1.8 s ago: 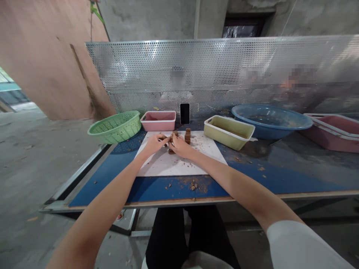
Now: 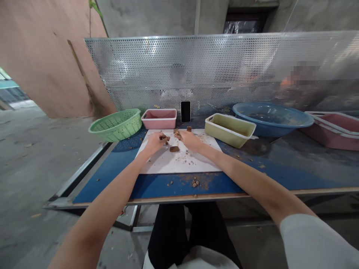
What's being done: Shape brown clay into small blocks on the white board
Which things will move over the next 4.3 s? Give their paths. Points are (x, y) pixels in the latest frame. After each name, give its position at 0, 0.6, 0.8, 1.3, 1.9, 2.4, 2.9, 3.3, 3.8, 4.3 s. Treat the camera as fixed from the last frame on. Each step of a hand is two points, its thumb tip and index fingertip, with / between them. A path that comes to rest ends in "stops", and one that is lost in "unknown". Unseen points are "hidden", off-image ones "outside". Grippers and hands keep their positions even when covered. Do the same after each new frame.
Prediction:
small brown clay piece: (178, 135) (183, 140) (184, 139) (183, 138) (183, 138) (184, 135) (185, 136) (184, 134) (177, 138) (179, 138)
left hand: (169, 138)/(167, 143) (170, 139)/(168, 144) (170, 139)/(168, 144) (170, 139)/(168, 144) (170, 140)/(168, 143) (170, 141)/(169, 144) (170, 139)/(169, 141) (175, 135)/(175, 138) (177, 138)/(177, 140) (177, 139)/(176, 142)
right hand: (175, 136)/(175, 138) (179, 141)/(178, 141) (179, 142)/(179, 139) (184, 139)/(178, 140) (180, 142)/(180, 140) (178, 138)/(178, 137) (177, 140)/(178, 136) stops

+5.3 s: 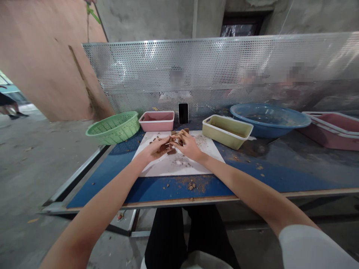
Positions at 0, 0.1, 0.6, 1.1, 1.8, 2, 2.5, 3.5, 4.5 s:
left hand: (171, 136)/(173, 139) (172, 136)/(173, 139) (173, 138)/(173, 141) (170, 147)/(168, 144) (172, 136)/(171, 139) (172, 136)/(171, 140) (173, 137)/(172, 141) (173, 138)/(172, 143) (166, 137)/(165, 141)

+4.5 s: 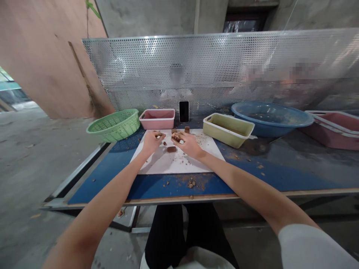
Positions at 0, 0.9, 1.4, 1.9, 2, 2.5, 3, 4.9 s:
left hand: (166, 135)/(165, 138) (166, 140)/(166, 143) (167, 140)/(167, 143) (166, 140)/(166, 143) (166, 140)/(166, 143) (166, 140)/(167, 143) (166, 140)/(167, 143) (174, 127)/(178, 117)
right hand: (172, 139)/(171, 138) (171, 140)/(169, 137) (171, 142)/(167, 139) (172, 143)/(172, 148) (171, 142)/(170, 145) (170, 143)/(169, 138) (176, 140)/(173, 143) unknown

